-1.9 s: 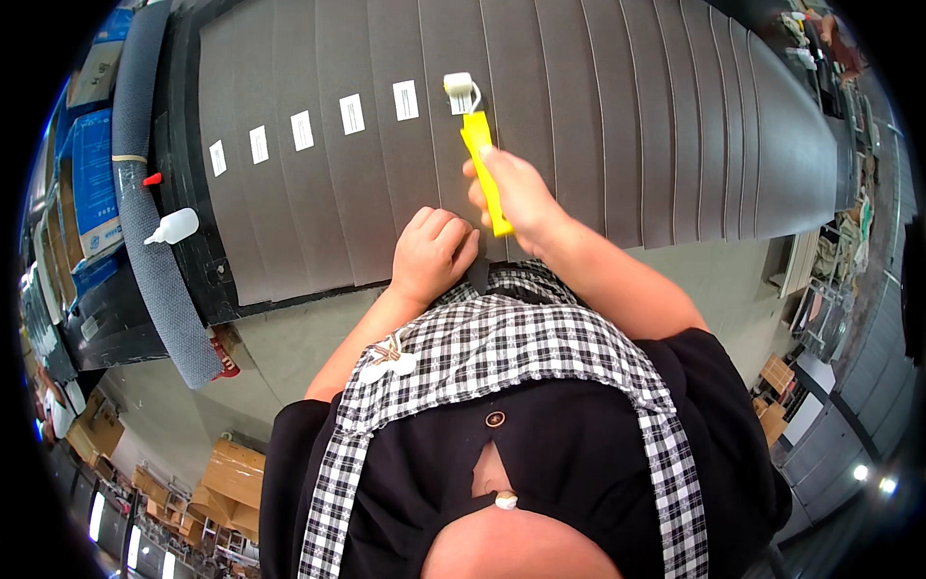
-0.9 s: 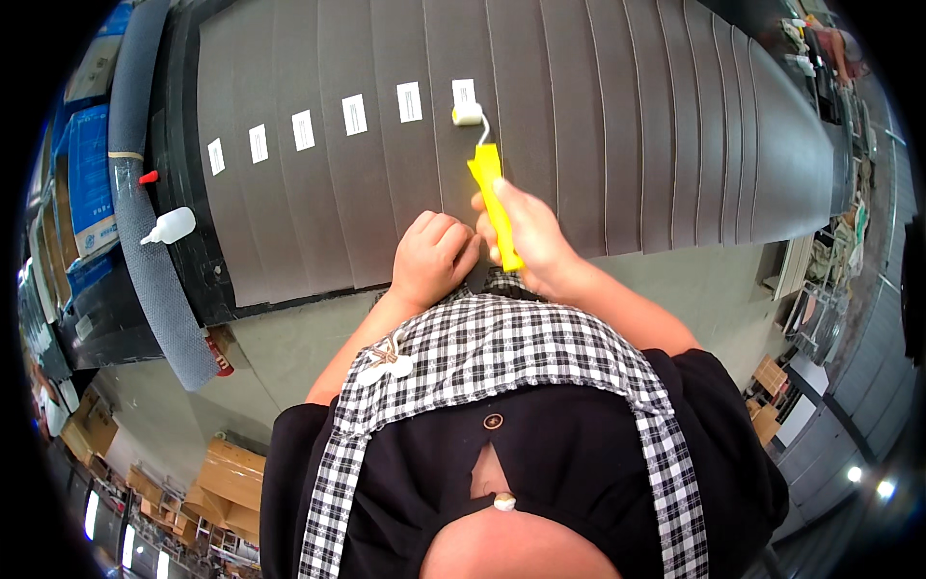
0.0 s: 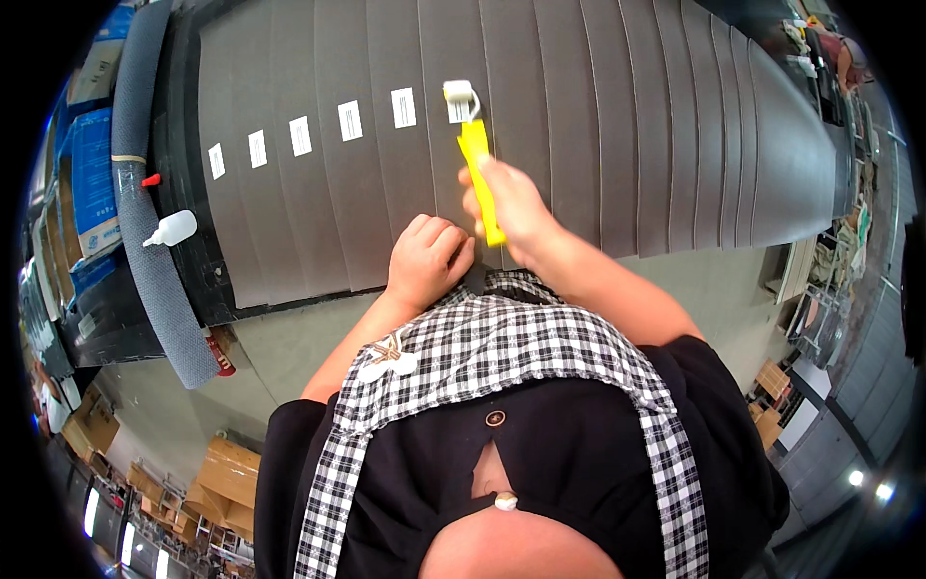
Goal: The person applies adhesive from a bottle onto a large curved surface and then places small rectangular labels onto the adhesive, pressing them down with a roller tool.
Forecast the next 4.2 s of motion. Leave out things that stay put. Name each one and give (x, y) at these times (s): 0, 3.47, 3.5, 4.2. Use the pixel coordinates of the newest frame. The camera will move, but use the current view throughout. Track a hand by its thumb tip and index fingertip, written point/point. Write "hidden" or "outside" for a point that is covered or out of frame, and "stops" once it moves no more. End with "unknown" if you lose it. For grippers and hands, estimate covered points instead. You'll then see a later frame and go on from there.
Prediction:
small roller with yellow handle: (477, 156) (408, 11) stops
white plastic glue bottle: (174, 229) (174, 229) (174, 229) (413, 170)
left hand: (467, 243)/(459, 244) (215, 220)/(183, 244) (214, 217)/(181, 244) (414, 179)/(396, 154)
right hand: (482, 158)/(462, 184) (545, 149)/(530, 136) (543, 150)/(527, 138) (488, 210)/(445, 186)

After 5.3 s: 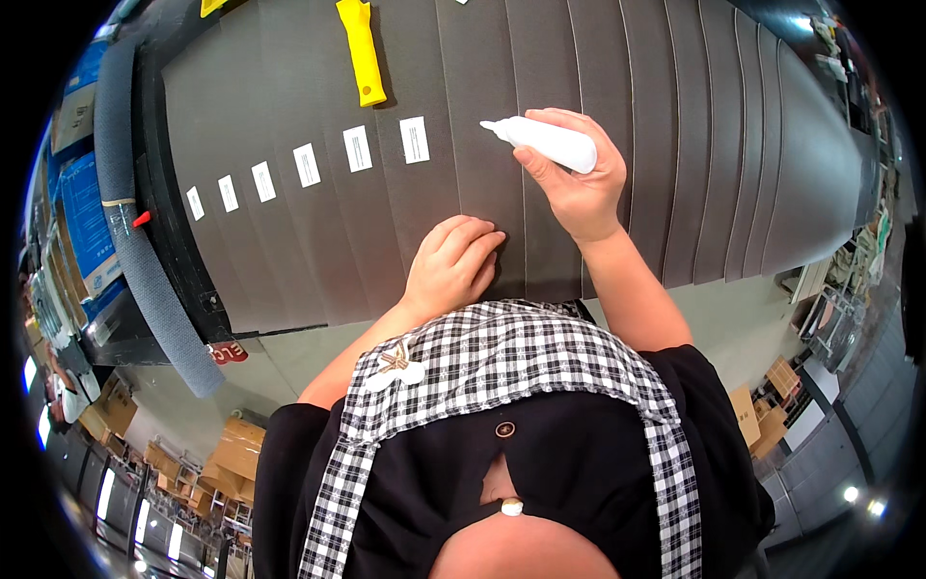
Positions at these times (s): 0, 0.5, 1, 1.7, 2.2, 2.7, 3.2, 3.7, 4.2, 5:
white plastic glue bottle: (546, 142) (540, 138) (538, 144) (539, 163) (547, 135) (554, 147) (554, 176) (537, 145) (535, 183) (554, 164)
right hand: (516, 150)/(536, 120) (506, 143)/(526, 115) (504, 147)/(525, 120) (506, 168)/(528, 137) (512, 138)/(533, 112) (519, 150)/(542, 122) (520, 179)/(543, 150) (501, 150)/(523, 120) (502, 188)/(523, 157) (519, 168)/(542, 138)

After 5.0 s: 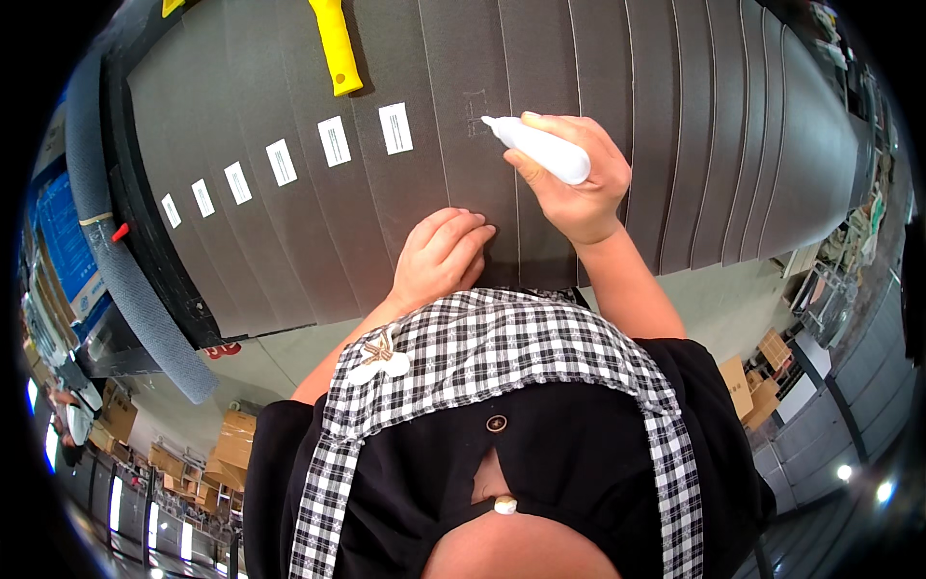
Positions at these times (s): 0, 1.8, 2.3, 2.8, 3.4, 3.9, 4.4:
white plastic glue bottle: (543, 149) (544, 150) (537, 166) (554, 127) (560, 163) (555, 170) (596, 140)
right hand: (504, 152)/(528, 120) (506, 157)/(526, 123) (500, 175)/(520, 140) (516, 128)/(540, 97) (522, 165)/(544, 134) (520, 174)/(541, 142) (613, 142)/(598, 114)

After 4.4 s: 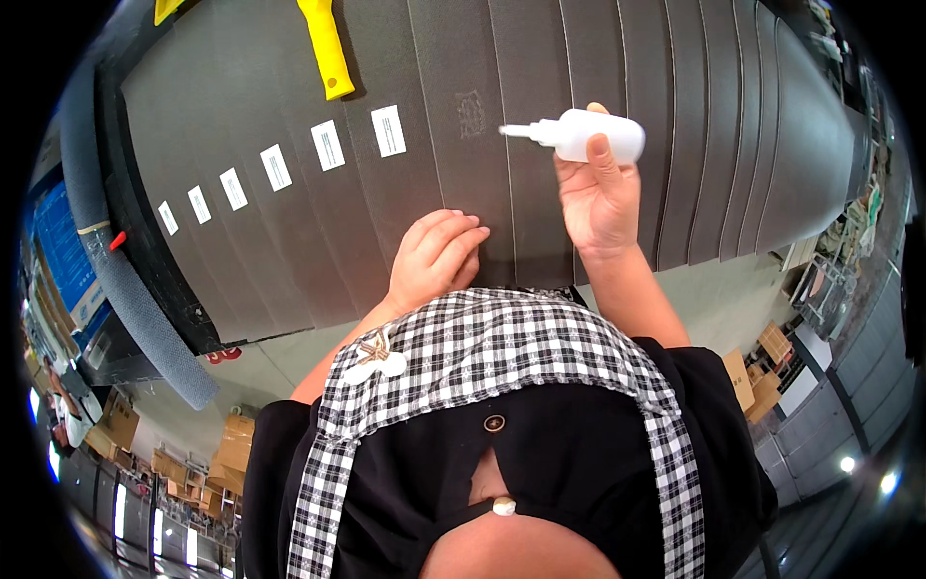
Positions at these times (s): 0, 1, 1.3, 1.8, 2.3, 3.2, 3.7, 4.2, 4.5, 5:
white plastic glue bottle: (584, 136) (162, 265) (166, 262) (156, 272) stops
small white rectangular label: hidden outside outside outside (468, 237) (487, 113) (481, 108) stops
left hand: (472, 248)/(483, 226) (166, 254)/(162, 263) (174, 252)/(170, 255) (214, 298)/(183, 317) (471, 237)/(465, 224) (496, 198)/(498, 195) (495, 201)/(499, 196) (501, 194)/(480, 131) (509, 187)/(477, 121) (510, 188)/(479, 122)
right hand: (602, 137)/(586, 110) outside outside outside (493, 242)/(495, 231) (486, 93)/(486, 85) (478, 92)/(476, 82) (478, 90)/(476, 81) (480, 88)/(479, 80) (492, 79)/(507, 63)

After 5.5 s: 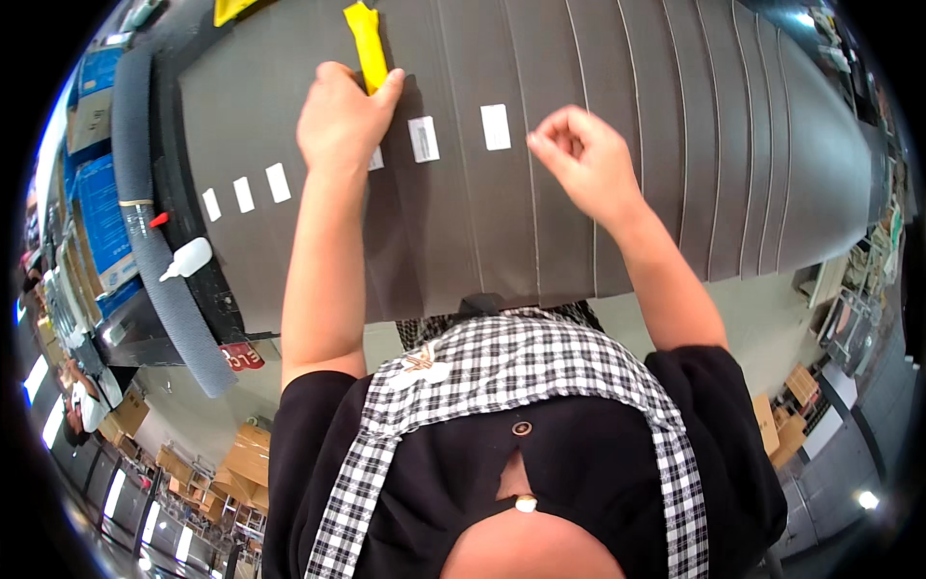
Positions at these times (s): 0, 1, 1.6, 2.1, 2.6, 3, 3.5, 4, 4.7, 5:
small roller with yellow handle: (366, 36) (512, 195) (512, 171) (523, 204) (523, 235) (523, 236) (522, 213) (466, 113) (353, 171) (353, 171)
white plastic glue bottle: (188, 258) (188, 258) (188, 258) (188, 258) (188, 258) (188, 258) (188, 258) (188, 258) (460, 226) (472, 206)
left hand: (395, 75)/(344, 82) (514, 292)/(504, 286) (502, 295)/(496, 295) (504, 295)/(497, 296) (504, 296)/(496, 296) (503, 297)/(499, 295) (495, 288)/(486, 291) (218, 235)/(190, 269) (479, 223)/(452, 195) (490, 209)/(454, 176)
right hand: (532, 142)/(544, 145) (508, 221)/(499, 233) (515, 198)/(499, 217) (527, 226)/(509, 246) (519, 258)/(511, 274) (520, 251)/(509, 267) (526, 248)/(512, 260) (467, 149)/(487, 122) (493, 207)/(441, 209) (501, 183)/(452, 187)

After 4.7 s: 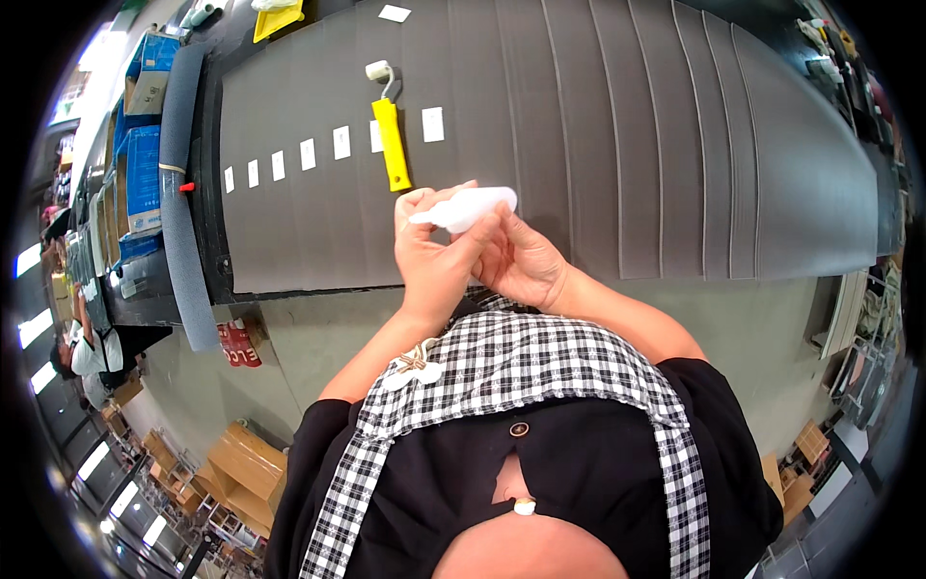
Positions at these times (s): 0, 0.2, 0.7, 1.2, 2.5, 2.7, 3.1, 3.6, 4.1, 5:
white plastic glue bottle: (467, 208) (481, 196) (522, 130) (511, 136) (504, 195) (507, 164) (512, 156) (525, 183) (509, 197) (519, 165)
left hand: (487, 219)/(465, 190) (500, 209)/(469, 178) (508, 269)/(509, 234) (516, 284)/(519, 249) (516, 293)/(519, 260) (516, 292)/(519, 261) (518, 291)/(521, 262) stops
right hand: (502, 203)/(455, 206) (512, 183)/(467, 187) (512, 140)/(522, 121) (495, 158)/(511, 126) (495, 211)/(499, 181) (493, 186)/(502, 154) (496, 178)/(509, 145) (507, 204)/(519, 170) (496, 217)/(503, 185) (502, 189)/(514, 154)

